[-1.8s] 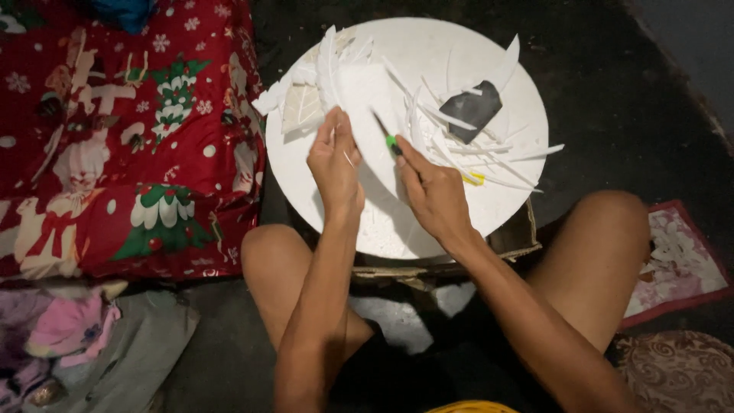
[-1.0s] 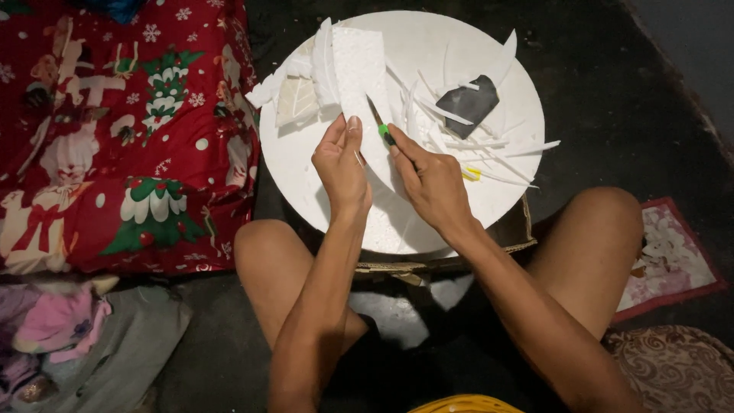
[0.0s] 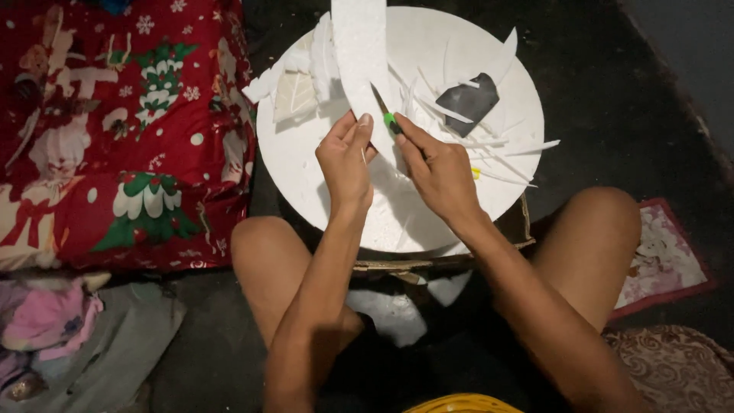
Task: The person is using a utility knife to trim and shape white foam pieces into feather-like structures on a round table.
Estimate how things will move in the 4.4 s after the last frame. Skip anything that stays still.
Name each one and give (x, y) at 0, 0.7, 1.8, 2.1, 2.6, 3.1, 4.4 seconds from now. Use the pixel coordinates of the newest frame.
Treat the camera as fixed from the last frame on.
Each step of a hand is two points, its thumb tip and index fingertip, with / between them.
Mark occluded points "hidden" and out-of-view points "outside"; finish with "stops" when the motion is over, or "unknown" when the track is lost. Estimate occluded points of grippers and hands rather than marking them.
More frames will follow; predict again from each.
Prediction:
green utility knife: (390, 119) (388, 142) (383, 133) (385, 138) (392, 153) (399, 168) (454, 75)
long curved white foam piece: (362, 63) (353, 68) (340, 57) (337, 58) (337, 63) (333, 64) (365, 65)
left hand: (364, 121)/(358, 112) (352, 118)/(346, 111) (348, 119)/(344, 112) (344, 119)/(342, 113) (341, 119)/(339, 112) (337, 117)/(334, 111) (358, 131)/(357, 120)
right hand: (400, 144)/(393, 117) (403, 164)/(390, 138) (397, 153)/(386, 131) (404, 157)/(388, 136) (409, 172)/(398, 150) (416, 188)/(402, 169) (434, 73)/(439, 88)

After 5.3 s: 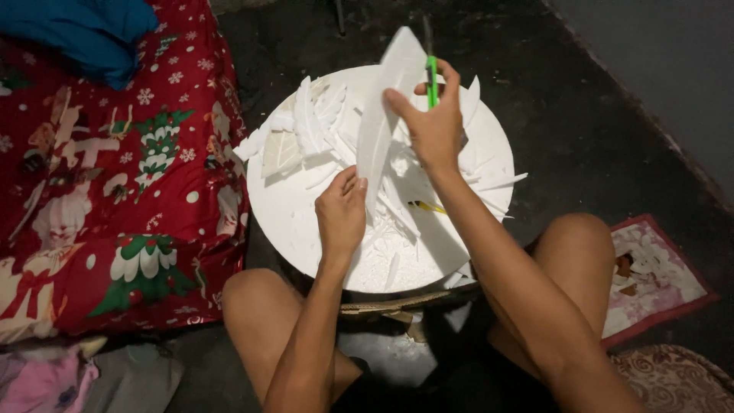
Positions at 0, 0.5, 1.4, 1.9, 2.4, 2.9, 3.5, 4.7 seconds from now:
green utility knife: (432, 71) (457, 40) (417, 61) (433, 57) (406, 83) (414, 73) (419, 75) (421, 83)
long curved white foam piece: (382, 118) (389, 121) (383, 145) (386, 148) (379, 154) (381, 153) (388, 155) (390, 162)
left hand: (363, 186)/(357, 169) (366, 187)/(360, 171) (377, 182)/(362, 160) (374, 186)/(363, 166) (370, 186)/(361, 169) (370, 186)/(361, 169) (378, 188)/(370, 171) (378, 193)/(368, 176)
right hand: (389, 96)/(435, 63) (414, 74)/(461, 26) (405, 108)/(415, 64) (426, 86)/(421, 79) (401, 113)/(409, 88) (411, 102)/(411, 89) (413, 120)/(417, 83) (420, 123)/(419, 95)

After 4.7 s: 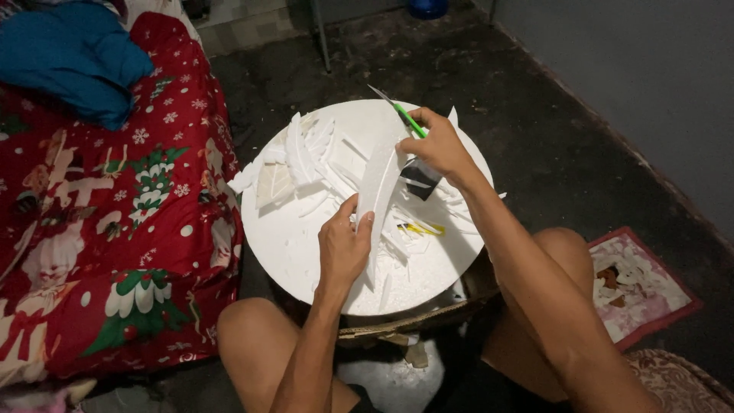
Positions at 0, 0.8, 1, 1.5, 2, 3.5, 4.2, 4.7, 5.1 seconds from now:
green utility knife: (404, 112) (406, 113) (417, 126) (417, 154) (417, 159) (412, 158) (432, 162) (421, 164) (420, 167)
long curved white foam piece: (378, 186) (375, 182) (363, 186) (354, 199) (351, 202) (333, 214) stops
left hand: (368, 216)/(358, 200) (364, 214)/(355, 198) (359, 212)/(347, 196) (345, 215)/(334, 196) (341, 217)/(331, 198) (316, 233)/(319, 210) stops
right hand: (405, 149)/(402, 123) (401, 138)/(402, 122) (412, 136)/(411, 138) (422, 160)/(416, 151) (422, 165)/(416, 158) (432, 165)/(406, 155) (443, 169)/(422, 158) (437, 168)/(418, 161) (437, 173)/(416, 167)

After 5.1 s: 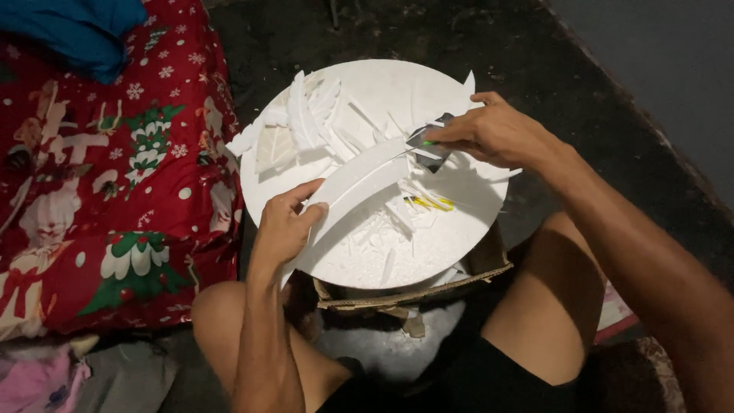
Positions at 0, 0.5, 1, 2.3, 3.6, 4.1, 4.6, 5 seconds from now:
green utility knife: (432, 140) (434, 139) (439, 137) (452, 183) (377, 160) (370, 165) (368, 161) (369, 178)
left hand: (319, 211)/(324, 186) (316, 210)/(322, 185) (318, 204)/(321, 180) (324, 167)/(320, 160) (333, 182)/(329, 165) (338, 181)/(336, 163) (341, 181)/(335, 164) (338, 175)/(334, 164)
right hand: (450, 147)/(428, 139) (451, 145)/(430, 137) (444, 140)/(438, 138) (436, 192)/(456, 174) (390, 180)/(381, 155) (382, 184)/(376, 164) (378, 181)/(373, 161) (381, 196)/(372, 180)

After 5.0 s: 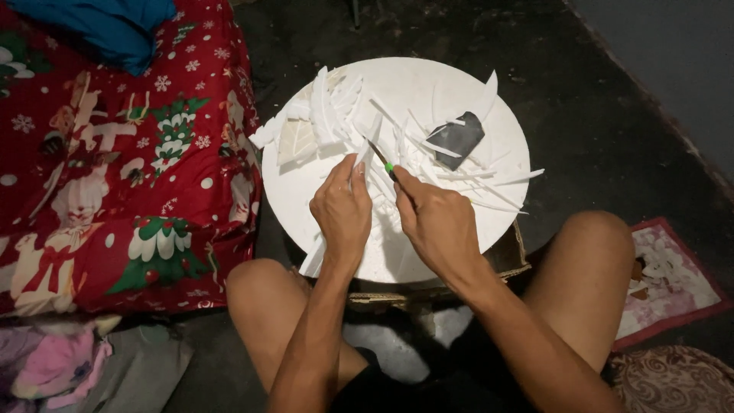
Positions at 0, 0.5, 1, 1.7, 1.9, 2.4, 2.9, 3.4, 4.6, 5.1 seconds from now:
green utility knife: (390, 169) (382, 167) (392, 167) (387, 164) (408, 132) (444, 104) (395, 162) (395, 164) (406, 167) (391, 167)
long curved white foam piece: (351, 184) (351, 185) (349, 187) (351, 191) (352, 194) (393, 195) (370, 178) (366, 174) stops
left hand: (358, 166)/(354, 156) (358, 168)/(355, 158) (360, 165)/(357, 156) (365, 169)/(363, 159) (366, 168)/(364, 159) (384, 192)/(378, 180) (365, 175)/(361, 166) (364, 172)/(361, 161) (361, 172)/(364, 153) (357, 171)/(366, 152)
right hand: (401, 187)/(393, 171) (395, 187)/(386, 169) (401, 189)/(392, 169) (401, 189)/(394, 171) (417, 155)/(414, 134) (436, 116)/(435, 118) (405, 179)/(400, 161) (406, 182)/(400, 166) (420, 186)/(410, 167) (404, 185)/(393, 169)

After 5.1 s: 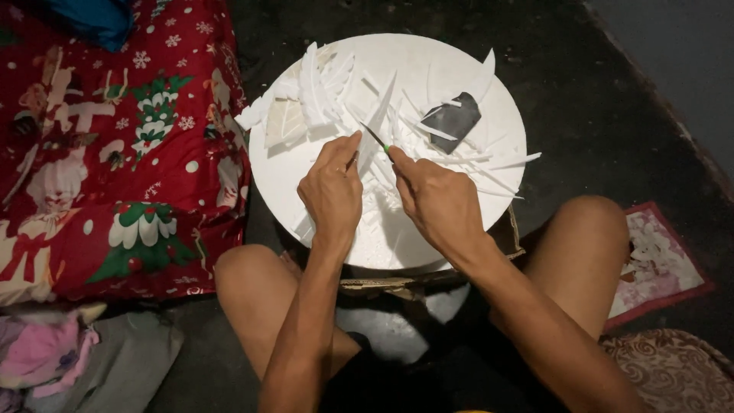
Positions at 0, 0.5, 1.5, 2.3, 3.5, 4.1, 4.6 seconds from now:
green utility knife: (388, 150) (387, 153) (427, 108) (394, 158) (401, 151) (394, 159) (410, 135)
long curved white foam piece: (362, 155) (364, 155) (392, 181) (377, 148) (378, 151) (382, 154) (380, 158)
left hand: (352, 154)/(361, 134) (351, 155)/(362, 137) (384, 171)/(375, 158) (361, 160)/(357, 146) (365, 161)/(367, 142) (370, 158)/(384, 144) (367, 165)/(373, 147)
right hand: (401, 169)/(390, 152) (399, 171)/(389, 160) (412, 126)/(420, 116) (404, 178)/(399, 158) (413, 177)/(404, 153) (409, 183)/(399, 163) (418, 160)/(419, 148)

